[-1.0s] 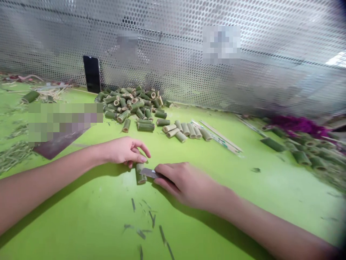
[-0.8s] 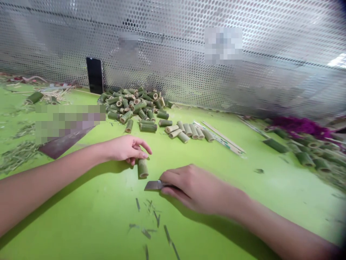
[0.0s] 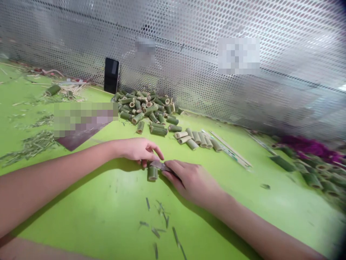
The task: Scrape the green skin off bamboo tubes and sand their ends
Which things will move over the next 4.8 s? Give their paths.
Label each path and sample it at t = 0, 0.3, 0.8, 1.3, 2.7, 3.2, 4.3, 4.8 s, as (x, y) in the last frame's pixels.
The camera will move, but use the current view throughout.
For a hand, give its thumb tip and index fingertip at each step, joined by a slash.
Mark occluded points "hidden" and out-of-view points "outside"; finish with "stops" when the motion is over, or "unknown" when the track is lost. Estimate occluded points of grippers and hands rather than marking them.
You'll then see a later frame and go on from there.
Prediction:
small metal knife: (163, 167) (161, 169) (159, 169) (159, 171) (158, 172) (160, 168) (168, 179) (168, 171)
left hand: (158, 162)/(162, 161) (151, 169)/(160, 167) (149, 170)/(158, 167) (161, 152)/(159, 155) (155, 190)/(151, 170) (159, 188)/(155, 169) (155, 189)/(154, 170) (158, 190)/(152, 171)
right hand: (164, 171)/(167, 174) (163, 173)/(165, 173) (161, 174)/(163, 177) (160, 175)/(164, 179) (160, 175)/(162, 177) (160, 173)/(164, 175) (169, 183)/(173, 187) (170, 174)/(170, 177)

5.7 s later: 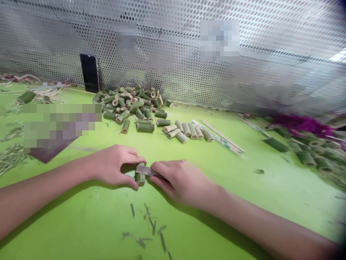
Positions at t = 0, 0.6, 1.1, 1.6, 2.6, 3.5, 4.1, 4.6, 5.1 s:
small metal knife: (150, 172) (149, 166) (151, 172) (154, 171) (153, 169) (152, 179) (151, 168) (155, 173) (160, 178)
left hand: (140, 190)/(144, 168) (142, 188)/(148, 165) (143, 188)/(145, 169) (143, 187)/(147, 166) (142, 183)/(145, 164) (145, 187)/(138, 174) (147, 195)/(146, 174) (146, 193)/(145, 174) (146, 196)/(144, 178)
right hand: (151, 177)/(156, 181) (150, 170)/(155, 173) (152, 177)/(158, 180) (155, 176)/(159, 179) (154, 173)/(160, 176) (152, 186)/(159, 189) (152, 172)/(156, 175) (154, 178)/(158, 180) (159, 182)/(162, 185)

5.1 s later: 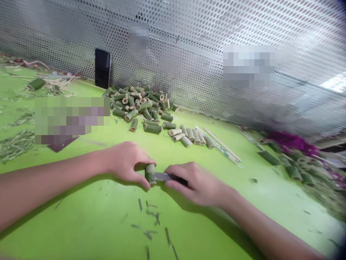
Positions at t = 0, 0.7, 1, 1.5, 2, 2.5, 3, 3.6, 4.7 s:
short green bamboo tube: (151, 174) (148, 170) (149, 172) (149, 172) (149, 172) (147, 168) (150, 170) stops
small metal knife: (165, 177) (163, 170) (157, 168) (156, 166) (154, 165) (160, 177) (155, 164) (164, 182) (161, 171)
left hand: (151, 193)/(149, 176) (150, 185)/(150, 169) (151, 188)/(150, 169) (149, 182)/(148, 169) (145, 178)/(148, 171) stops
right hand: (164, 181)/(165, 184) (163, 174)/(164, 175) (157, 172)/(161, 174) (159, 171)/(160, 174) (157, 170)/(158, 173) (165, 182)/(163, 183) (158, 168)/(158, 169) (168, 182)/(167, 188) (165, 177)/(164, 178)

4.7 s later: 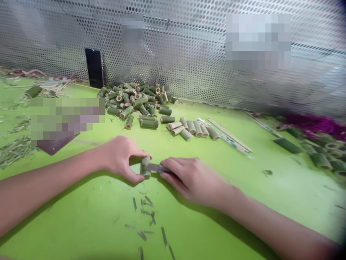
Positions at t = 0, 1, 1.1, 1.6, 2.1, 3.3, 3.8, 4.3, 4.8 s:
short green bamboo tube: (146, 168) (148, 169) (148, 169) (149, 169) (149, 170) (150, 168) (149, 168) (149, 169) (151, 172)
small metal knife: (158, 168) (156, 165) (157, 167) (157, 164) (159, 169) (157, 162) (165, 182) (163, 165) (159, 165)
left hand: (142, 176)/(145, 168) (145, 178)/(140, 170) (145, 177)/(140, 170) (146, 178)/(142, 169) (146, 179)/(142, 172) (147, 175)/(139, 167) (149, 178)/(137, 169) (147, 176)/(141, 169) (146, 179)/(138, 172)
right hand: (162, 174)/(163, 176) (158, 169)/(161, 173) (159, 173)/(162, 175) (159, 168)/(161, 170) (161, 174)/(164, 178) (158, 166)/(162, 170) (165, 183)/(171, 189) (164, 168)/(165, 172) (161, 168)/(163, 170)

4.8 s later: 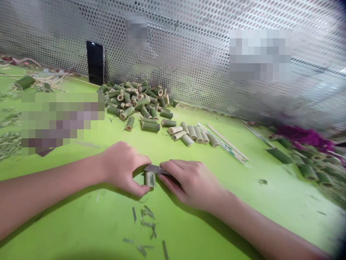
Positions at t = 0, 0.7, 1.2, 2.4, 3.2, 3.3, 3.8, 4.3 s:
small metal knife: (158, 170) (159, 168) (157, 171) (162, 183) (157, 171) (158, 180) (157, 170) (158, 167)
right hand: (161, 175)/(162, 176) (161, 173)/(162, 173) (160, 175)/(160, 177) (163, 189)/(166, 195) (159, 178)/(160, 182) (160, 186)/(162, 189) (161, 174)/(162, 176) (159, 171)/(160, 172)

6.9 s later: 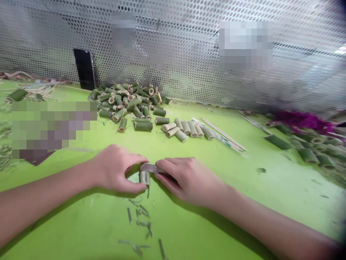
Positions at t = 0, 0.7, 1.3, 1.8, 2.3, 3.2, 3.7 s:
short green bamboo tube: (144, 176) (145, 175) (145, 172) (145, 171) (147, 170) stops
left hand: (145, 184)/(139, 173) (144, 187)/(139, 176) (145, 183)/(138, 173) (143, 182)/(136, 174) (147, 180)/(138, 173) (149, 186)/(144, 168) (148, 183)/(143, 162)
right hand: (156, 174)/(159, 176) (153, 174)/(158, 177) (155, 169)/(159, 172) (157, 177)/(161, 181) (156, 167)/(158, 171) stops

